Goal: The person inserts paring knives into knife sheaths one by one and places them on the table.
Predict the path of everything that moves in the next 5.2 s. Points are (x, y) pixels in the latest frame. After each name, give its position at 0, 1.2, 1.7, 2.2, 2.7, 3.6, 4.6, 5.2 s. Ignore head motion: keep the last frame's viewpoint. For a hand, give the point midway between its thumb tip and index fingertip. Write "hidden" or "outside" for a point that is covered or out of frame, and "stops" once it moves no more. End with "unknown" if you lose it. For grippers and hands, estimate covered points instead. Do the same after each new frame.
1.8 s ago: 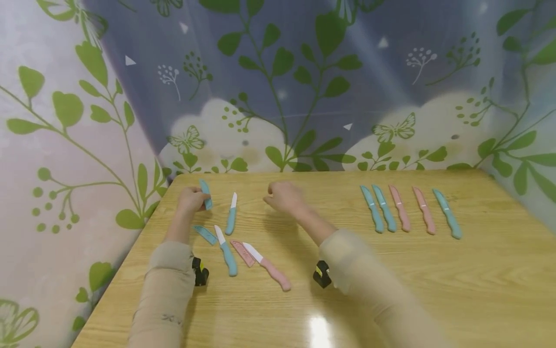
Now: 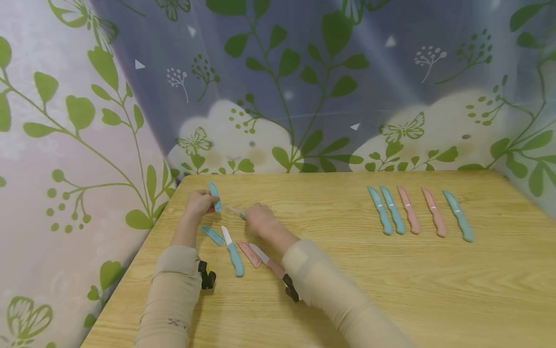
blue knife sheath: (215, 196) (218, 188) (226, 185) (239, 181) (245, 181) (254, 181) (258, 180) (261, 180)
blue paring knife: (242, 215) (285, 204) stops
left hand: (221, 196) (223, 184) (233, 181) (245, 178) (252, 177) (259, 178) (265, 178) (268, 178)
right hand: (253, 221) (289, 204) (286, 208) (282, 209) (281, 208) stops

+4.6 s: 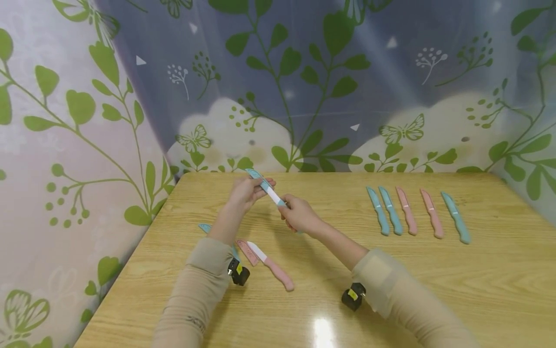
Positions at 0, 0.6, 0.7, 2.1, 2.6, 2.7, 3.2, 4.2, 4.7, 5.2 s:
blue knife sheath: (257, 179) (260, 179) (261, 179) (270, 182) (274, 180) (274, 180) (276, 181) (276, 191) (322, 183) (351, 189)
blue paring knife: (282, 205) (283, 204) (283, 204) (287, 200) (287, 198) (288, 198) (290, 196) (297, 199) (334, 196) (357, 208)
left hand: (264, 177) (267, 177) (267, 177) (277, 181) (280, 180) (280, 179) (283, 180) (277, 192) (250, 207) (248, 234)
right hand: (279, 204) (279, 202) (279, 202) (282, 200) (284, 198) (285, 197) (287, 198) (302, 204) (331, 198) (353, 205)

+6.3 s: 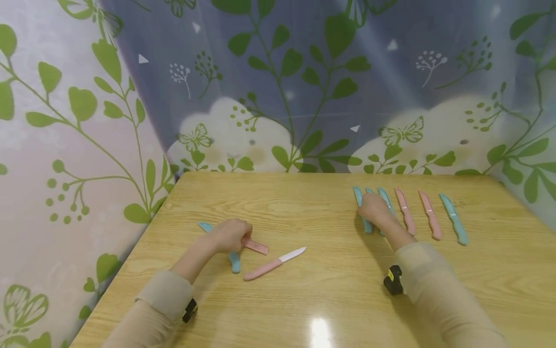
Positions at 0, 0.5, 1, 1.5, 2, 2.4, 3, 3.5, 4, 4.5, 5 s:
pink knife sheath: (255, 246) (258, 243) (256, 233) (243, 217) (245, 210) (247, 209) (249, 198) (246, 187) (251, 185) (256, 185) (255, 187)
pink paring knife: (274, 264) (277, 268) (277, 268) (276, 267) (278, 267) (277, 266) (286, 245) (293, 214) (293, 216) (293, 215) (288, 218)
left hand: (246, 239) (248, 238) (248, 229) (245, 213) (245, 206) (246, 204) (247, 189) (243, 175) (249, 169) stops
right hand: (358, 211) (338, 205) (284, 240) (269, 261) (274, 261) (279, 260) (288, 243) (291, 216) (288, 212) (287, 212) (282, 214)

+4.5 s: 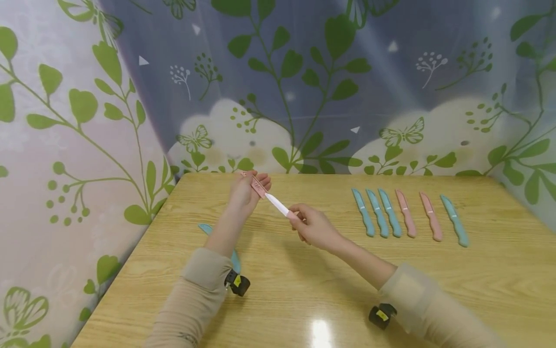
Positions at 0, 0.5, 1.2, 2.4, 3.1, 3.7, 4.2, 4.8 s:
pink knife sheath: (256, 187) (255, 189) (259, 192) (273, 196) (278, 195) (279, 195) (293, 188) (324, 189)
pink paring knife: (293, 217) (288, 220) (284, 220) (286, 212) (288, 210) (289, 210) (308, 202) (336, 203)
left hand: (256, 171) (252, 170) (251, 173) (266, 177) (271, 177) (271, 176) (257, 182) (214, 215)
right hand: (288, 213) (283, 216) (278, 216) (281, 208) (284, 207) (284, 208) (303, 199) (330, 200)

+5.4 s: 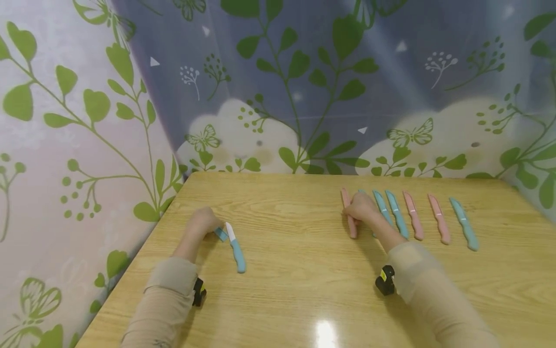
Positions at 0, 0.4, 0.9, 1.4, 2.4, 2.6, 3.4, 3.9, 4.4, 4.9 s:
blue knife sheath: (220, 233) (211, 236) (208, 237) (213, 231) (213, 217) (212, 217) (212, 211) (211, 200) (219, 200) (232, 193)
blue paring knife: (236, 247) (236, 247) (236, 247) (236, 247) (236, 247) (236, 247) (240, 251) (246, 254) (252, 242) (274, 225)
left hand: (221, 224) (215, 222) (215, 224) (217, 222) (212, 216) (212, 216) (214, 211) (217, 199) (224, 194) (235, 185)
right hand: (344, 214) (345, 215) (348, 215) (327, 207) (247, 235) (242, 241) (239, 242) (244, 246) (253, 240) (272, 222)

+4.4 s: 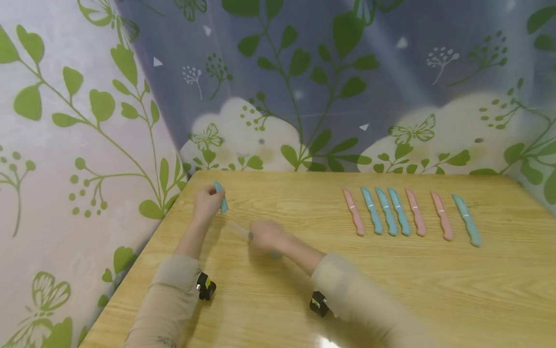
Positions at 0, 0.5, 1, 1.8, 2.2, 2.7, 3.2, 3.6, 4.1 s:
blue knife sheath: (222, 197) (234, 190) (247, 189) (254, 188) (256, 188) (258, 189) (260, 190) (262, 191) (268, 192)
blue paring knife: (251, 236) (275, 220) (290, 219) (290, 218) (289, 218) (286, 217) stops
left hand: (227, 191) (237, 183) (249, 179) (257, 177) (259, 176) (256, 175) (258, 177) (260, 178) (266, 180)
right hand: (255, 237) (274, 219) (288, 218) (290, 217) (286, 216) (282, 215) stops

